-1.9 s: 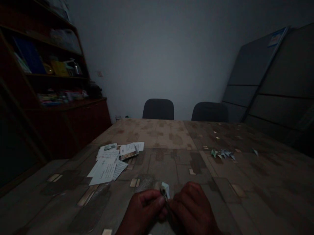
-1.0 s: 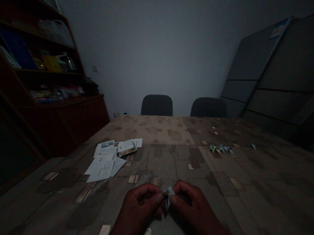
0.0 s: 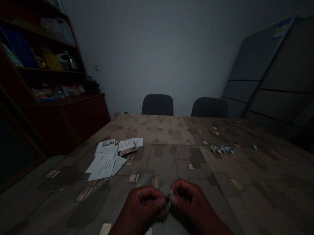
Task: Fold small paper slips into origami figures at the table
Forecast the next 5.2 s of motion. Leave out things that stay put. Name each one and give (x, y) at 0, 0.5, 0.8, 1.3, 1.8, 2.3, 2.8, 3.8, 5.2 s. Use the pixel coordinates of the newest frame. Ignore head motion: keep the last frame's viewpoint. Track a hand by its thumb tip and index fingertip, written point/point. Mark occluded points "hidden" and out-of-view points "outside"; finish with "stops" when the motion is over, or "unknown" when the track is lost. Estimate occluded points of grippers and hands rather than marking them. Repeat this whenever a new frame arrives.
left hand: (167, 197)/(164, 206) (167, 196)/(162, 206) (171, 207)/(167, 203) (169, 206)/(164, 213) (166, 200)/(162, 207) (169, 202)/(162, 208) (170, 203)/(162, 208) (159, 202)/(162, 208) (167, 203)/(163, 213)
right hand: (169, 197)/(172, 200) (167, 196)/(173, 200) (169, 191)/(175, 196) (166, 199)/(170, 201) (168, 191)/(170, 193) (167, 192)/(170, 199) (168, 192)/(172, 199) (173, 200)/(171, 202) (171, 200)/(173, 207)

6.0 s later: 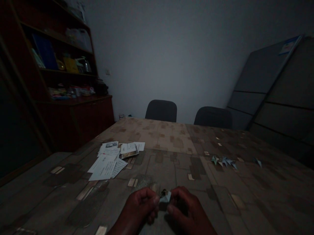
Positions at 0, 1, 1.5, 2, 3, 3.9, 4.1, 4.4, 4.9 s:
small folded paper origami figure: (165, 196) (166, 208) (165, 210) (164, 209) (164, 210) (165, 211) (165, 212) (164, 209) (164, 215)
left hand: (161, 196)/(154, 206) (166, 213)/(161, 217) (162, 212)/(158, 218) (164, 212)/(161, 216) (164, 208)/(161, 216) (163, 210)/(165, 220) (162, 212)/(164, 223) (161, 211)/(163, 217) (160, 214)/(162, 223)
right hand: (169, 206)/(168, 206) (169, 208)/(172, 215) (171, 208)/(170, 212) (170, 209)/(168, 209) (169, 214)/(166, 222) (167, 212)/(167, 215) (167, 212)/(168, 219) stops

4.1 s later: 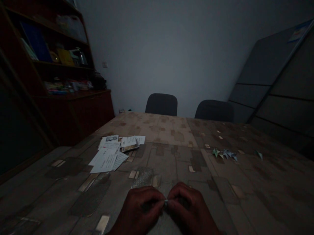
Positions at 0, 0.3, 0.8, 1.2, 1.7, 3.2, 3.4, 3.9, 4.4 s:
left hand: (163, 202)/(166, 212) (163, 201)/(164, 207) (162, 204)/(164, 212) (164, 198)/(162, 204) (165, 198)/(162, 203) (165, 203)/(163, 205) (161, 204)/(163, 205) (165, 198)/(159, 204) (164, 192)/(158, 199)
right hand: (169, 202)/(169, 208) (168, 201)/(170, 206) (169, 202)/(169, 208) (170, 198)/(170, 204) (171, 198)/(171, 204) (171, 202)/(173, 205) (170, 203)/(171, 206) (171, 197)/(170, 204) (170, 197)/(169, 197)

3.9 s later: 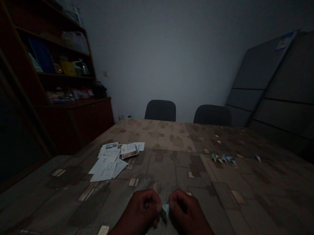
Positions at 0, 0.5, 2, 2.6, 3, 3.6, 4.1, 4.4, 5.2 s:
left hand: (164, 205)/(159, 213) (164, 199)/(158, 207) (168, 211)/(163, 206) (168, 213)/(163, 208) (170, 213)/(162, 207) (164, 209)/(161, 212) (163, 211)/(160, 214) (163, 207)/(158, 210) (164, 206)/(160, 205)
right hand: (171, 204)/(170, 211) (170, 205)/(169, 205) (171, 198)/(173, 208) (172, 198)/(174, 210) (172, 200)/(174, 210) (170, 205)/(168, 200) (170, 210)/(168, 207) (167, 202)/(168, 201) (172, 202)/(171, 209)

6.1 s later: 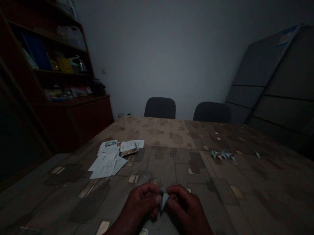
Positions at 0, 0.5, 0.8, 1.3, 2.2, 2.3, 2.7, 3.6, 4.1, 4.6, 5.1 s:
left hand: (162, 196)/(159, 196) (162, 196)/(161, 194) (163, 197)/(162, 195) (163, 197)/(163, 195) (164, 196)/(161, 198) (165, 196)/(162, 199) (164, 195)/(163, 198) (165, 198)/(164, 198) (164, 195)/(163, 197) (165, 196)/(163, 200) (168, 201)/(161, 199)
right hand: (166, 200)/(163, 197) (164, 201)/(163, 195) (164, 202)/(164, 195) (164, 201)/(166, 194) (168, 200)/(172, 200) (168, 201)/(170, 201) (168, 206)/(166, 199) (168, 202)/(167, 199) stops

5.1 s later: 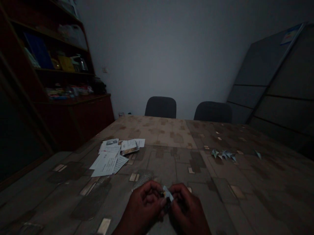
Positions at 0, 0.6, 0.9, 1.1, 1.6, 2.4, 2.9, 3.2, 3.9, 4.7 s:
left hand: (169, 200)/(162, 197) (165, 195)/(160, 197) (167, 196)/(159, 198) (167, 195)/(161, 197) (168, 193)/(164, 194) (168, 202)/(163, 195) (166, 198)/(162, 195) (166, 198)/(163, 195) (168, 198)/(163, 195) (161, 196)/(161, 196)
right hand: (170, 199)/(166, 198) (171, 207)/(164, 201) (172, 208)/(164, 204) (172, 204)/(166, 199) (171, 200)/(166, 194) (171, 197)/(167, 195) (171, 199)/(167, 195) (171, 199)/(167, 195) (171, 199)/(167, 194) (170, 195)/(168, 196)

